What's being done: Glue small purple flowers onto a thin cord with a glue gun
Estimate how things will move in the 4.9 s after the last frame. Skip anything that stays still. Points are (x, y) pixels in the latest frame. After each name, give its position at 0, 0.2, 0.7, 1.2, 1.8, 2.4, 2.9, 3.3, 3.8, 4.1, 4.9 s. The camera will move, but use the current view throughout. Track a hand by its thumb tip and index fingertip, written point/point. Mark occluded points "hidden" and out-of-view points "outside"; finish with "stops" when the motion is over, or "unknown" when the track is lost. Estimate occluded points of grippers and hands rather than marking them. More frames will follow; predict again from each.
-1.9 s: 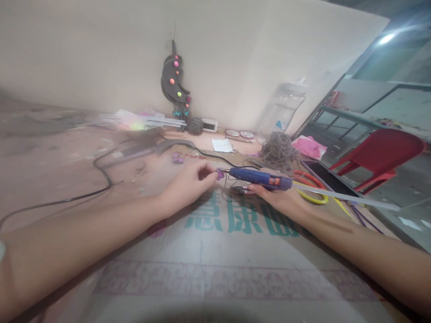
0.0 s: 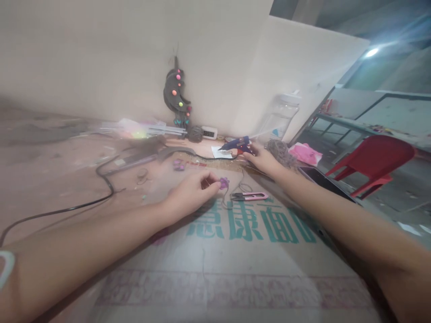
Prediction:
small purple flower: (224, 183) (223, 183) (226, 181) (228, 183) (227, 187) (228, 188) (229, 190) (229, 192) (227, 185) (223, 179) (221, 177)
left hand: (219, 184)/(217, 188) (220, 184)/(217, 189) (222, 183)/(220, 189) (224, 186)/(219, 193) (223, 190)/(219, 195) (223, 188)/(220, 195) (223, 193)/(218, 197) (222, 195)/(219, 199) (223, 187)/(219, 194) (221, 181)/(216, 188) (220, 179)/(214, 186)

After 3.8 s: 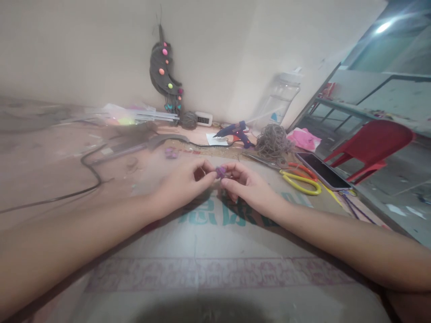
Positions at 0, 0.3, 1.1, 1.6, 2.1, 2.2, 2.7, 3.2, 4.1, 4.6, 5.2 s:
small purple flower: (221, 172) (217, 167) (215, 164) (210, 155) (203, 149) (206, 156) (223, 175) (224, 178) (223, 180) (224, 179) (220, 169)
thin grey cord: (221, 187) (222, 182) (221, 181) (221, 175) (224, 165) (226, 164) (224, 182) hidden hidden hidden (220, 180)
left hand: (217, 174)/(213, 181) (215, 168)/(210, 175) (214, 166)/(208, 173) (210, 157)/(209, 164) (199, 151)/(200, 162) (204, 156)/(202, 164) (219, 174)/(215, 181) (222, 177)/(220, 183) (221, 182)/(217, 186) (223, 181)/(218, 184) (220, 171)/(215, 179)
right hand: (219, 181)/(220, 173) (240, 155)/(238, 156) (236, 166)/(236, 169) (237, 177)/(240, 178) (261, 139)/(264, 128) (260, 142)/(259, 142) (226, 174)/(221, 176) (225, 179)/(224, 182) (224, 181)/(226, 183) (224, 180)/(224, 181) (228, 173)/(227, 172)

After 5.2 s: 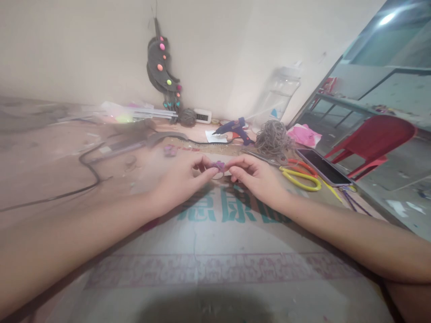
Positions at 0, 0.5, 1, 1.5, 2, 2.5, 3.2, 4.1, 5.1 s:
thin grey cord: (220, 177) (224, 176) (225, 173) (226, 174) (233, 171) hidden hidden hidden hidden
left hand: (219, 168)/(214, 176) (217, 169)/(211, 173) (216, 170)/(211, 174) (216, 171)/(212, 175) (221, 175)/(213, 179) (220, 169)/(214, 180) (219, 169)/(214, 180) (213, 161)/(209, 169) (211, 167)/(216, 166)
right hand: (227, 170)/(226, 169) (223, 179)/(226, 170) (222, 174)/(226, 185) (222, 178)/(223, 187) (224, 174)/(223, 176) (222, 174)/(224, 176) stops

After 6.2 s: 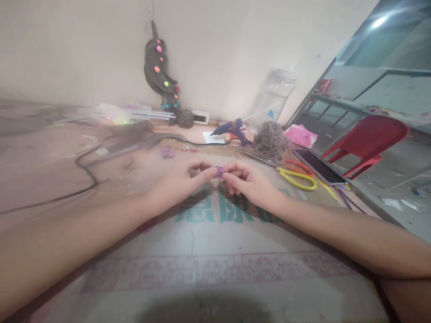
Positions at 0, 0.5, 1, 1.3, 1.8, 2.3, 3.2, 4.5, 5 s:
left hand: (218, 168)/(214, 180) (215, 167)/(216, 179) (212, 165)/(210, 172) (210, 162)/(207, 175) (215, 169)/(211, 175) (211, 170)/(212, 171) (220, 178)/(212, 182) (218, 174)/(212, 181) (218, 171)/(212, 179)

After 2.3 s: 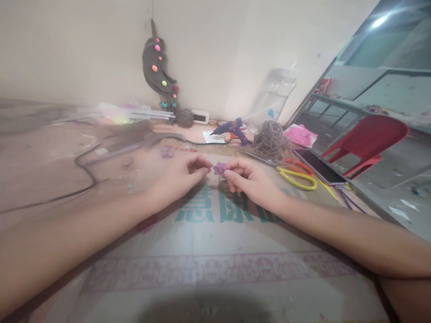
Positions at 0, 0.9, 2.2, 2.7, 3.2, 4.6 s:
left hand: (211, 169)/(212, 171) (220, 178)/(212, 181) (218, 174)/(212, 181) (218, 170)/(212, 178) (216, 170)/(210, 177) (216, 167)/(211, 175)
right hand: (221, 173)/(223, 174) (219, 176)/(223, 176) (222, 171)/(222, 176) (224, 173)/(222, 168) (226, 174)/(225, 169) (235, 178)/(237, 175)

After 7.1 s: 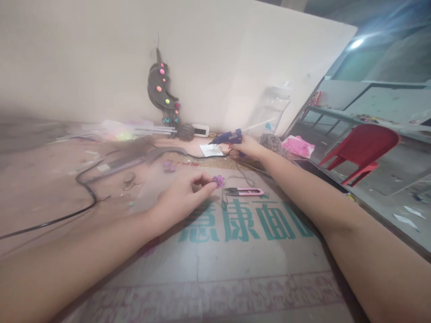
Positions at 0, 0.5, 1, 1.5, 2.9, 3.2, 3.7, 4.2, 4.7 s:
blue hot glue gun: (228, 138) (237, 134) (260, 167) (260, 186) (256, 189) stops
thin grey cord: (227, 183) (227, 183) (224, 191) stops
right hand: (229, 148)/(229, 143) (229, 145)/(234, 145) (247, 175)/(248, 178) (247, 190)/(252, 192) (242, 196)/(252, 196) (242, 195)/(251, 195) (242, 193)/(254, 195) stops

